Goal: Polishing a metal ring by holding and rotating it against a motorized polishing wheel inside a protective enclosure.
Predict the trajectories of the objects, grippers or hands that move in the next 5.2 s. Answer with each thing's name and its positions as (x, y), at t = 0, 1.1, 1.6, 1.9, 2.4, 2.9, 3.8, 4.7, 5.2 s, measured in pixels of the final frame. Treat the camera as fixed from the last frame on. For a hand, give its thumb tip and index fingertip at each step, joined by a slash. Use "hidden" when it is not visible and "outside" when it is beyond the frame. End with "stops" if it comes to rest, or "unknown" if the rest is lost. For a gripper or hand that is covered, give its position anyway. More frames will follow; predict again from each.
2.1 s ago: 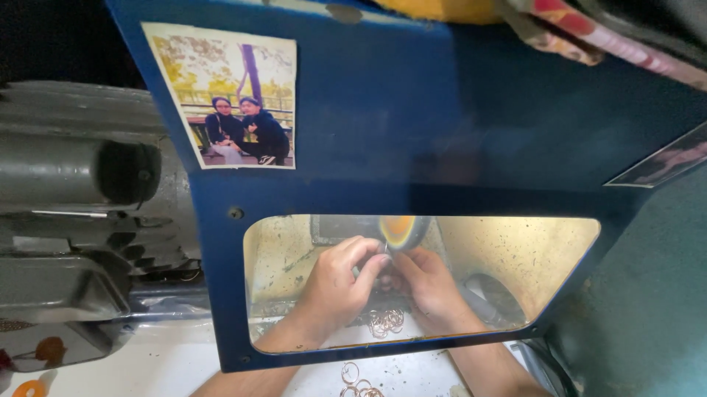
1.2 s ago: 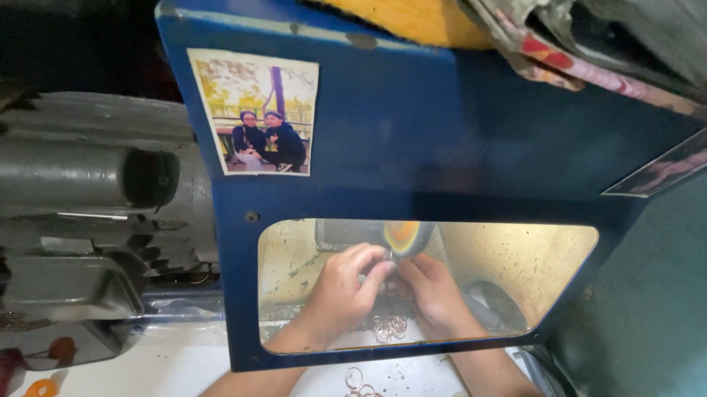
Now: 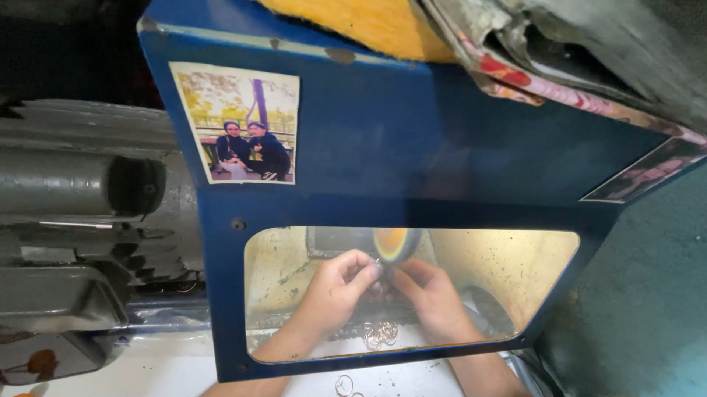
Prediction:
right hand: (389, 271)/(382, 276) (389, 264)/(378, 261) stops

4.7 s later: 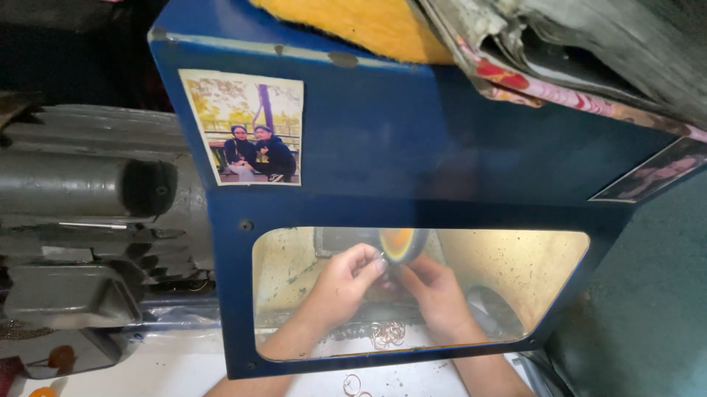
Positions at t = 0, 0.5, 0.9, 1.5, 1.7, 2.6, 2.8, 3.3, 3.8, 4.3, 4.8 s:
small shiny metal ring: (384, 258) (385, 257) (383, 273) (390, 266) (388, 260) (389, 258) (387, 257) (393, 264) (392, 270) (386, 259) (395, 271)
left hand: (384, 262)/(386, 272) (385, 264)/(388, 272) (382, 280)/(379, 288) (387, 272)/(389, 281) (388, 265)/(397, 270) (386, 264)/(392, 268) (386, 263)/(394, 267) (390, 267)/(389, 271) (385, 277)/(384, 277) (385, 263)/(387, 268) (392, 280)/(386, 274)
right hand: (396, 266)/(385, 265) (391, 269)/(386, 261) (391, 283)/(387, 261) (394, 269)/(389, 270) (396, 262)/(387, 261) (395, 263)/(388, 266) (395, 263)/(389, 262) (397, 268)/(389, 262) (394, 271)/(392, 259) (391, 265)/(386, 265) (401, 277)/(394, 259)

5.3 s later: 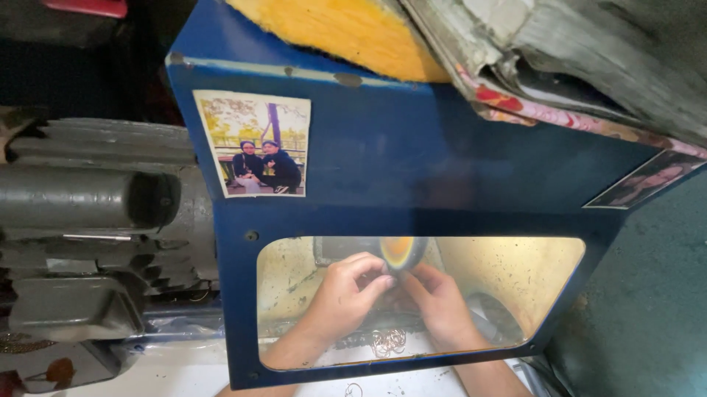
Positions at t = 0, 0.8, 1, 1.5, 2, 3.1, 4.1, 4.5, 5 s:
small shiny metal ring: (394, 275) (391, 278) (389, 272) (392, 279) (388, 271) (388, 279) (388, 275) (383, 266) (391, 281)
left hand: (391, 277)/(394, 281) (387, 279)/(382, 281) (387, 273)/(391, 275) (387, 286)/(381, 286) (384, 274)/(387, 280) (381, 286)/(379, 290) (381, 274)/(379, 278) (379, 270)/(384, 272) (381, 282)/(379, 284)
right hand: (399, 272)/(388, 271) (401, 281)/(392, 268) (398, 270)/(386, 269) (398, 280)/(389, 268) (393, 273)/(387, 266) (394, 286)/(389, 279) (393, 281)/(390, 267) (388, 272)/(382, 264) (398, 285)/(396, 280)

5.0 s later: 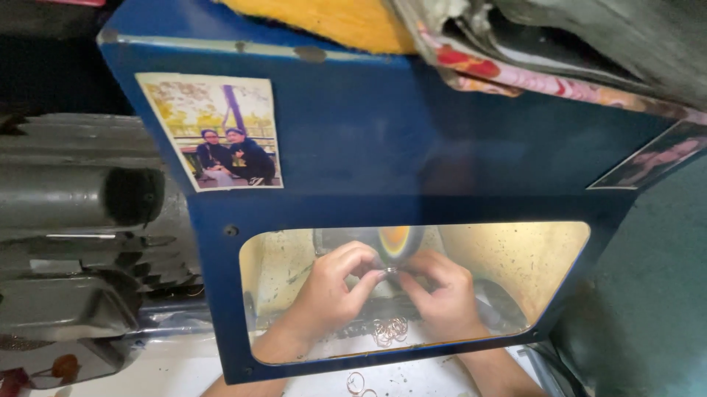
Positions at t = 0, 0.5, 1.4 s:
right hand: (399, 274)/(396, 269) (399, 262)/(392, 253) (398, 285)/(396, 278)

